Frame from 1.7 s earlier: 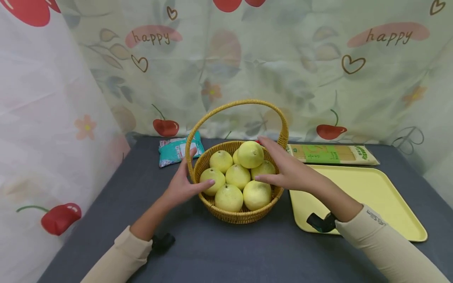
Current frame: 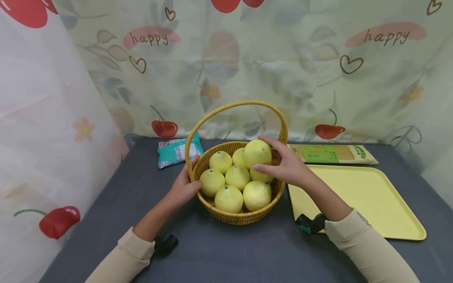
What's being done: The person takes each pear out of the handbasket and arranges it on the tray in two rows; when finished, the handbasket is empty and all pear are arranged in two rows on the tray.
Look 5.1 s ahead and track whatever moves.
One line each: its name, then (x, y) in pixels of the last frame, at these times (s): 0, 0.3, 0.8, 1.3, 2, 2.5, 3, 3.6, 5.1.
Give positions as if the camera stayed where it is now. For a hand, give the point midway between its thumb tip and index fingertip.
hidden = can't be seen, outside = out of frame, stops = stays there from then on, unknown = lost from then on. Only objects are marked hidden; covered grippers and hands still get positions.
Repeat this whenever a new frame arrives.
yellow-green pear: (257, 155) (267, 157) (296, 151) (307, 153) (300, 164) stops
right hand: (256, 151) (265, 154) (294, 150) (303, 149) (296, 159) (295, 160) (299, 153) (271, 168) (250, 183)

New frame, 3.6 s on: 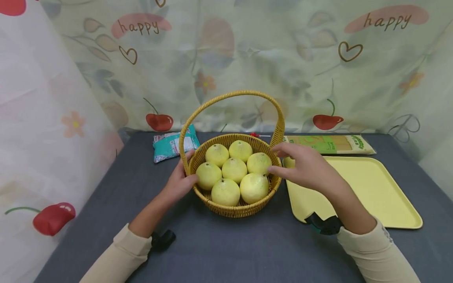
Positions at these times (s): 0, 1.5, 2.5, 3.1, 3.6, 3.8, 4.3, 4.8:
yellow-green pear: (254, 188) (252, 184) (252, 180) (261, 171) (280, 158) (289, 154) (309, 143) (322, 142)
right hand: (268, 161) (246, 177) (246, 172) (256, 163) (276, 150) (286, 146) (306, 135) (320, 132)

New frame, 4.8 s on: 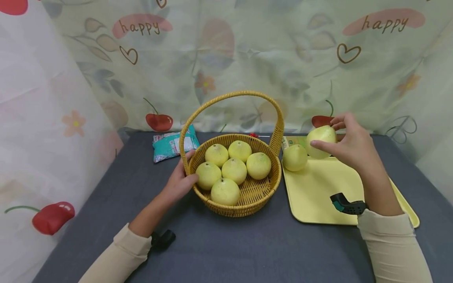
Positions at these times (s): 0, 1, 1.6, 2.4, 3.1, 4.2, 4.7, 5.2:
yellow-green pear: (321, 142) (321, 156) stops
right hand: (319, 133) (320, 153) (316, 154) (318, 150) (277, 152) (255, 168) (254, 166) (250, 165)

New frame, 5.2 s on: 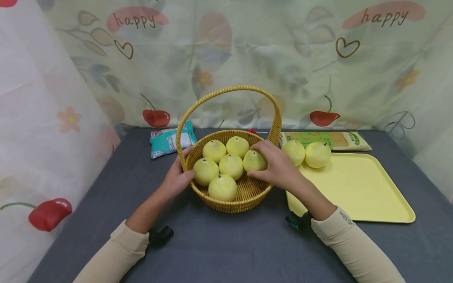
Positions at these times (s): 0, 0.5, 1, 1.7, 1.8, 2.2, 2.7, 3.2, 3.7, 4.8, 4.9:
yellow-green pear: (256, 162) (256, 163) (262, 164) (313, 136) (323, 132) (345, 130) (349, 136) (347, 145) (345, 150) (343, 153) (343, 154)
right hand: (248, 162) (248, 161) (255, 161) (310, 133) (320, 128) (342, 124) (347, 129) (341, 140) (340, 144) (338, 148) (338, 148)

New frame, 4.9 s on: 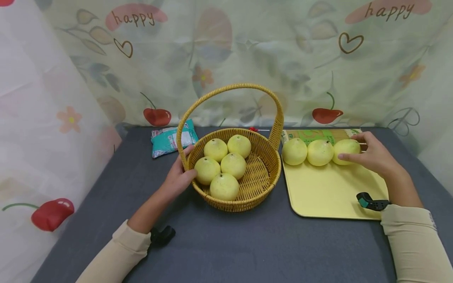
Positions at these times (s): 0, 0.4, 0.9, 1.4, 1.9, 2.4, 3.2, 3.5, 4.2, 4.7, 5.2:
yellow-green pear: (224, 188) (224, 188) (224, 188) (224, 188) (224, 188) (224, 188) (225, 187) (227, 187) (245, 175) (269, 158) (311, 143)
right hand: (341, 146) (339, 145) (329, 137) (284, 155) (236, 180) (223, 185) (225, 185) (226, 184) (244, 172) (269, 156) (311, 142)

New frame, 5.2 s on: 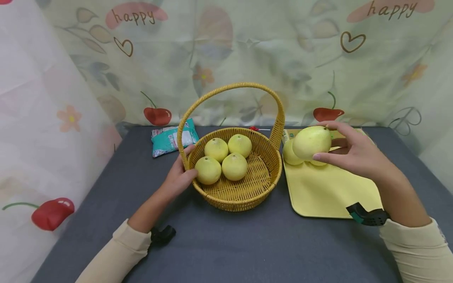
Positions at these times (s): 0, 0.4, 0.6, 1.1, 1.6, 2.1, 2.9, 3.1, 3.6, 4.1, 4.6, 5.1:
yellow-green pear: (312, 143) (347, 131) (362, 129) (383, 133) (380, 145) (375, 151) stops
right hand: (312, 142) (345, 130) (359, 126) (380, 129) (378, 139) (373, 144) (370, 135) (356, 129) (285, 152) (237, 162) (233, 164) (231, 167)

